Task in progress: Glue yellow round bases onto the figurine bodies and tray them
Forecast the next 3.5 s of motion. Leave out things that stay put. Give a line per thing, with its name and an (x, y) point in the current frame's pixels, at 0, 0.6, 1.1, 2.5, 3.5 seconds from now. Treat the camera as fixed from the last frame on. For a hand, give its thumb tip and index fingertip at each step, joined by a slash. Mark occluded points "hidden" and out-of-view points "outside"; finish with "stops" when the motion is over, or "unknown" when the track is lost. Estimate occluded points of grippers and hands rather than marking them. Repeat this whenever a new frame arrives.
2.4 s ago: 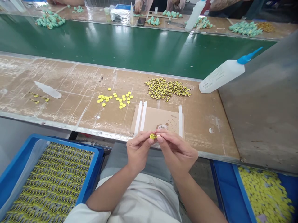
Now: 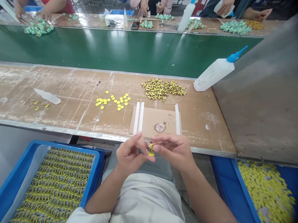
yellow and black figurine with round base: (151, 151) (153, 152) (153, 151) (155, 163) (147, 150)
left hand: (156, 161)/(140, 133) (155, 164)/(144, 135) (153, 160)/(139, 130) (157, 173)/(146, 138) (147, 153)/(134, 140)
right hand: (153, 149)/(152, 140) (158, 157)/(156, 159) (158, 154)/(158, 159) (154, 159)/(154, 154) (151, 148)/(153, 146)

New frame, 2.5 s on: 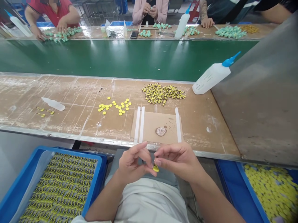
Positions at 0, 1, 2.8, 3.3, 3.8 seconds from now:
yellow and black figurine with round base: (156, 167) (148, 154) hidden hidden hidden
left hand: (158, 177)/(146, 142) (148, 157)/(135, 144) outside (49, 212)/(46, 206) (106, 111)/(103, 106)
right hand: (154, 163)/(155, 158) (152, 152)/(154, 150) unknown

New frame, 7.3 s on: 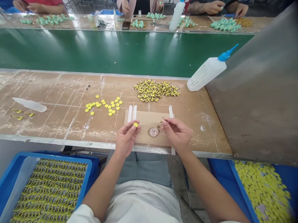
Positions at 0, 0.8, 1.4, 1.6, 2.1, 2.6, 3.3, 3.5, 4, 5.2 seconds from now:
yellow round base: (136, 125) (134, 126) (133, 125) (133, 125) (134, 125) (140, 139) (143, 146) (143, 146) (143, 148) (143, 176)
yellow and black figurine body: (162, 122) (156, 130) (159, 129) (158, 129) (158, 130) (154, 137) (146, 147) (146, 147) (145, 147) (144, 168)
left hand: (135, 127)/(134, 122) (134, 127)/(134, 122) (134, 127)/(133, 122) (134, 127)/(133, 122) (134, 128)/(133, 122) (139, 141)/(139, 135) (142, 149)/(142, 141) (143, 149)/(142, 141) (144, 151)/(142, 143) (149, 184)/(138, 162)
right hand: (164, 122)/(165, 119) (159, 128)/(158, 127) (162, 130)/(163, 128) (162, 130)/(161, 127) (160, 130)/(160, 128) (159, 138)/(163, 138) (151, 148)/(154, 147) (151, 148)/(154, 147) (150, 151)/(153, 151) (145, 168)/(147, 161)

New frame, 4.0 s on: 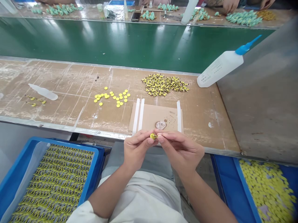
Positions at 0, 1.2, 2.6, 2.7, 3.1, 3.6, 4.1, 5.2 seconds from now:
yellow round base: (153, 136) (154, 160) (149, 162) (148, 162) (147, 161) (149, 161) (150, 163) (149, 167)
yellow and black figurine body: (156, 136) (154, 153) (150, 154) (148, 154) (147, 153) (149, 153) (150, 155) (148, 163)
left hand: (153, 140)/(152, 132) (159, 168)/(150, 146) (153, 171)/(140, 140) (151, 170)/(138, 142) (148, 166)/(134, 139) (149, 165)/(136, 139) (150, 167)/(140, 140) (152, 173)/(141, 147)
right hand: (160, 139)/(164, 139) (156, 153)/(158, 148) (157, 162)/(154, 166) (156, 161)/(153, 165) (154, 159)/(152, 165) (156, 160)/(156, 164) (159, 160)/(155, 164) (148, 164)/(150, 156)

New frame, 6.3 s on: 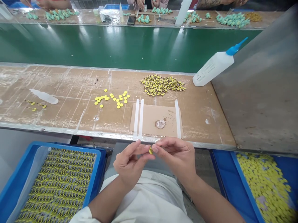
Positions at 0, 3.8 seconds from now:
right hand: (153, 148)/(157, 148) (170, 120)/(168, 113)

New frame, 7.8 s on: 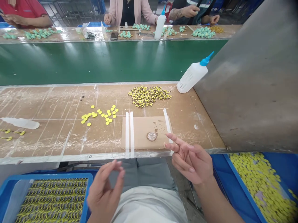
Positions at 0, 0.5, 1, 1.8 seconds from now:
left hand: (120, 173)/(114, 162) (154, 160)/(146, 140) (150, 161)/(142, 150) (157, 159)/(142, 139)
right hand: (185, 145)/(167, 136) (183, 161)/(167, 141) (195, 166)/(175, 144) (188, 179)/(175, 149)

